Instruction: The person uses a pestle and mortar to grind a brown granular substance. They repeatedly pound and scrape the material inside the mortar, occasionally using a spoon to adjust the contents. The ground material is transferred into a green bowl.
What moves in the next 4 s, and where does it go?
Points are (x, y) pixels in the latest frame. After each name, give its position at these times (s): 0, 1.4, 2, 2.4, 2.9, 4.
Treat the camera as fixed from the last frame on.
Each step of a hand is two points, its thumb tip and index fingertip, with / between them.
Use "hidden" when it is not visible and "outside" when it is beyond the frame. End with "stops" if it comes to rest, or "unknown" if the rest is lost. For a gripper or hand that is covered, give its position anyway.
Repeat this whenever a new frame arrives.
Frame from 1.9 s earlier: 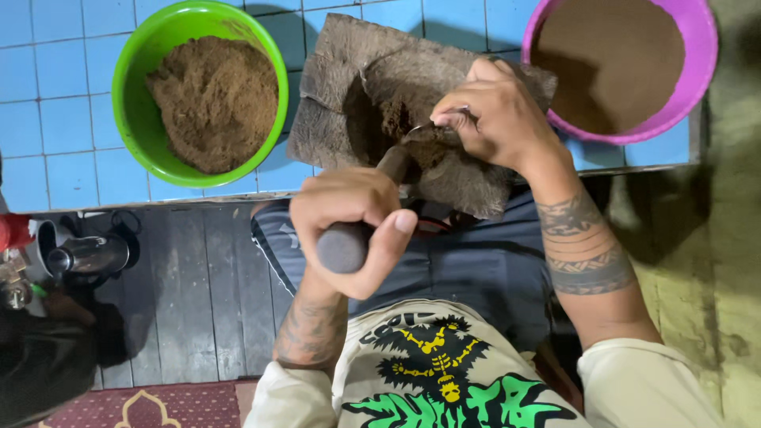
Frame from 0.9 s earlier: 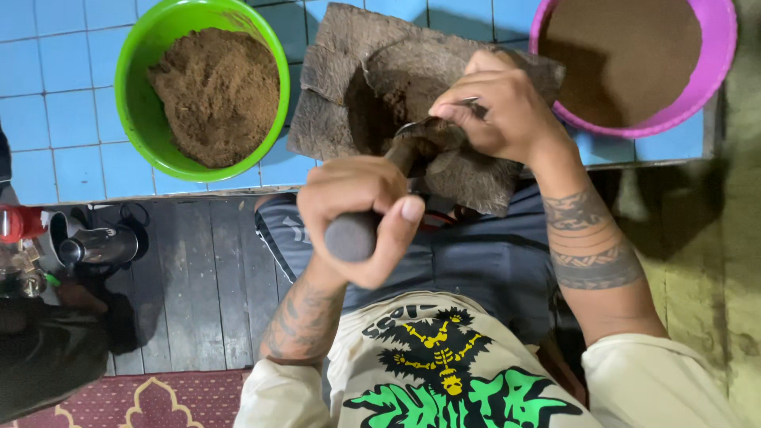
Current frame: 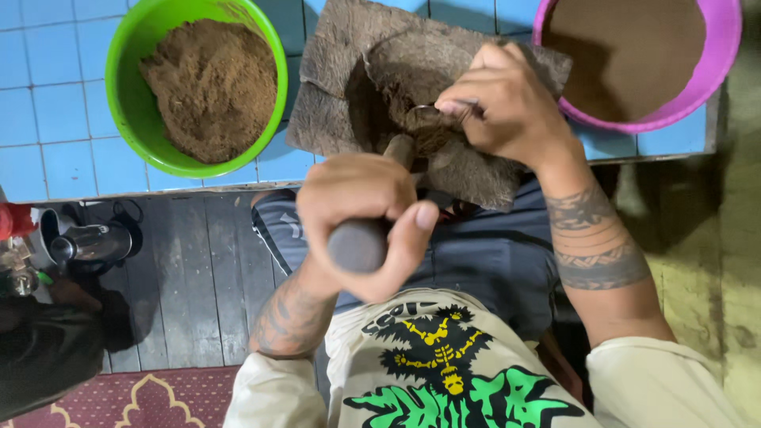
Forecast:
dark wooden pestle: (395, 156) (374, 143) (383, 152) (425, 160) stops
left hand: (431, 205)/(383, 237) (374, 173)/(346, 215) (441, 222)/(407, 242) (446, 228)/(407, 245) (463, 217)/(415, 249) (437, 200)/(395, 239)
right hand: (448, 106)/(441, 112) (447, 110)/(437, 113) (442, 102)/(444, 106) (444, 112)/(446, 125) (444, 114)/(440, 122) (454, 90)/(447, 102)

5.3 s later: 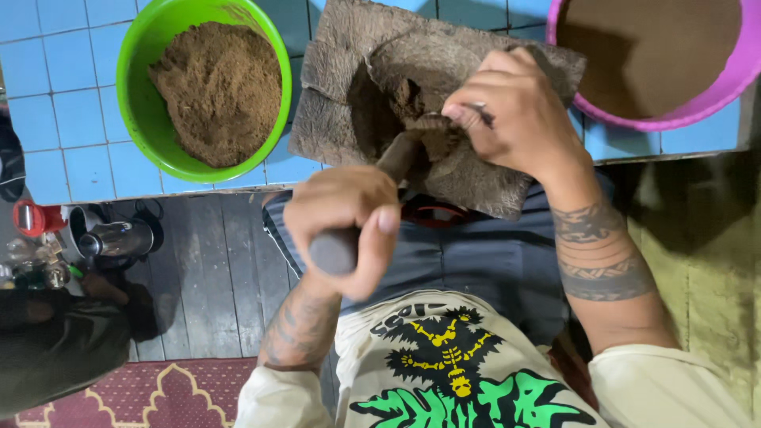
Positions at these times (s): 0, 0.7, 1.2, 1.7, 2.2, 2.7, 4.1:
dark wooden pestle: (391, 164) (388, 156) (404, 148) (383, 152) (385, 144) (391, 148) (405, 163)
metal spoon: (442, 115) (437, 81) (438, 83) (436, 78) (432, 81) (424, 102) (440, 104)
left hand: (392, 206)/(364, 241) (381, 168)/(357, 200) (431, 192)/(400, 216) (384, 167)/(362, 207) (402, 174)/(387, 214) (407, 184)/(379, 217) (411, 203)/(381, 242)
right hand: (445, 110)/(449, 110) (447, 97)/(439, 89) (445, 91)/(441, 88) (446, 94)/(445, 81) (443, 94)/(441, 95) (448, 117)/(425, 103) (452, 106)/(450, 117)

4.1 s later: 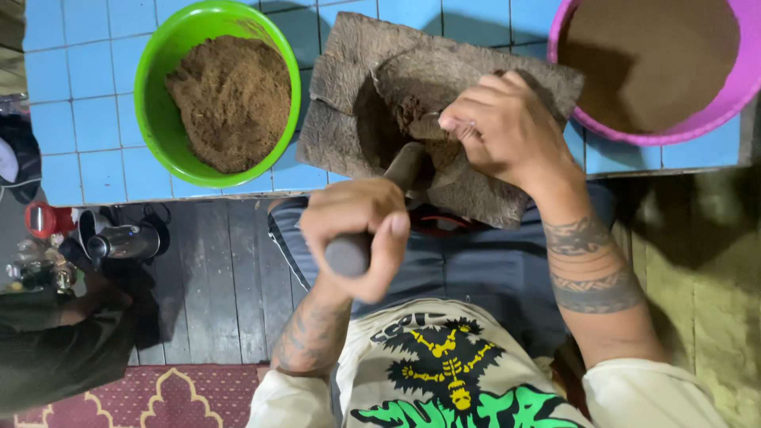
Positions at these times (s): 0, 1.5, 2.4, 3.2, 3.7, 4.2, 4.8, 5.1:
dark wooden pestle: (400, 172) (377, 183) (381, 177) (390, 161) (394, 165) (397, 158) (384, 174) (392, 162)
metal spoon: (439, 117) (441, 129) (427, 127) (440, 90) (411, 118) (412, 117) (432, 120) (438, 92)
left hand: (404, 211)/(377, 248) (382, 244)/(357, 271) (396, 229)/(365, 259) (395, 193)/(377, 223) (402, 203)/(383, 232) (401, 194)/(379, 225) (394, 212)/(365, 250) (414, 201)/(386, 227)
right hand: (450, 119)/(448, 129) (440, 116)/(451, 126) (436, 135)/(430, 134) (434, 108)/(437, 99) (430, 131)/(413, 126) (426, 139)/(414, 128) (436, 121)/(443, 129) (438, 105)/(440, 96)

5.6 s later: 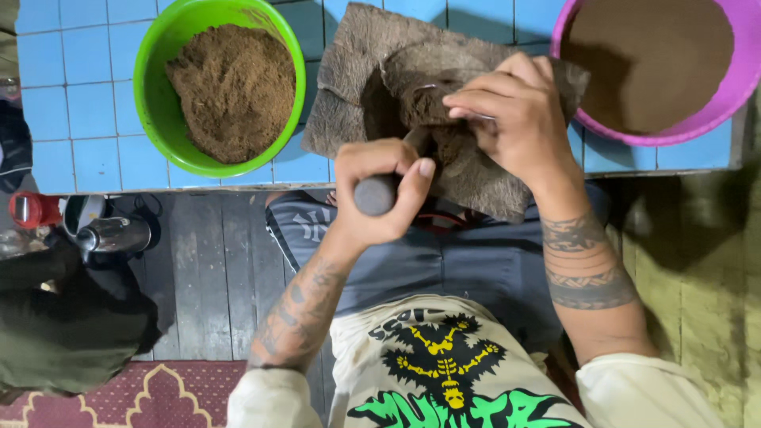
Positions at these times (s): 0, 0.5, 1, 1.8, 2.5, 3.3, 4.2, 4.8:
dark wooden pestle: (413, 143) (415, 146) (417, 149) (409, 167) (413, 147) (407, 139) (416, 146) (421, 148)
metal spoon: (442, 88) (446, 90) (441, 92) (449, 113) (444, 92) (451, 124) (451, 87) (452, 116)
left hand: (429, 160)/(398, 194) (435, 179)/(401, 207) (439, 186)/(406, 215) (427, 230)/(396, 257) (439, 179)/(403, 210) (410, 153)/(377, 194) (419, 162)/(392, 197) (433, 178)/(397, 216)
right hand: (451, 108)/(446, 102) (447, 109)/(445, 102) (461, 108)/(444, 105) (454, 107)/(455, 114) (446, 112)/(442, 105) (454, 111)/(462, 121) (461, 103)/(453, 91) (459, 103)/(451, 116)

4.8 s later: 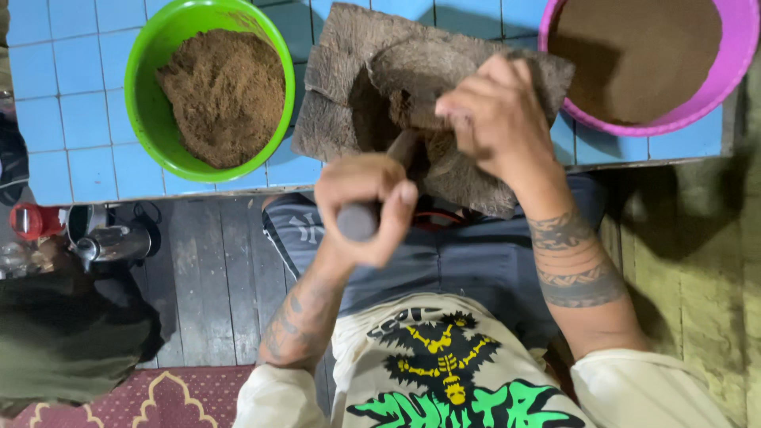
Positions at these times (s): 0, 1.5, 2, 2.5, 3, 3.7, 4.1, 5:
dark wooden pestle: (400, 151) (377, 150) (391, 148) (392, 164) (378, 168) (387, 145) (374, 176) (382, 167)
metal spoon: (438, 114) (449, 119) (433, 123) (424, 125) (426, 120) (431, 90) (439, 94) (438, 118)
left hand: (412, 181)/(380, 220) (344, 136)/(329, 181) (395, 176)/(368, 215) (429, 220)/(387, 244) (396, 215)/(363, 244) (407, 179)/(379, 206) (400, 240)/(372, 268) (407, 217)/(368, 249)
right hand: (443, 102)/(436, 115) (445, 106)/(462, 119) (432, 109)/(440, 126) (430, 125)/(427, 133) (429, 119)/(436, 128) (433, 107)/(433, 98) (456, 85)/(453, 92) (440, 111)/(446, 115)

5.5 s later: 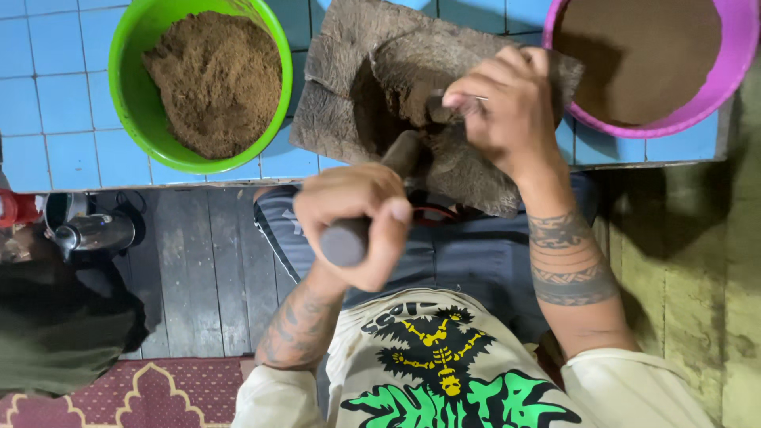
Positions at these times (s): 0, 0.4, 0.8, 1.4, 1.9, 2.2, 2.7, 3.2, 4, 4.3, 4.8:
dark wooden pestle: (397, 160) (404, 155) (404, 153) (401, 172) (404, 158) (408, 148) (412, 143) (396, 135) (384, 140) (386, 146) (387, 155)
metal spoon: (446, 103) (442, 115) (457, 117) (445, 121) (448, 125) (446, 116) (453, 116) (449, 81) (422, 72) (435, 67) (437, 76)
left hand: (406, 198)/(380, 237) (425, 188)/(383, 228) (424, 180)/(386, 221) (421, 239)/(373, 272) (426, 207)/(378, 237) (415, 172)/(386, 209) (423, 171)/(389, 206) (387, 165)/(365, 194) (386, 164)/(371, 203) stops
right hand: (449, 92)/(450, 100) (460, 107)/(453, 128) (453, 111)/(434, 112) (442, 109)/(455, 117) (453, 102)/(455, 120) (437, 116)/(432, 98) (442, 118)/(434, 107) (448, 89)/(453, 78) (433, 93)/(429, 87) (438, 73)/(443, 73) (438, 81)/(446, 82)

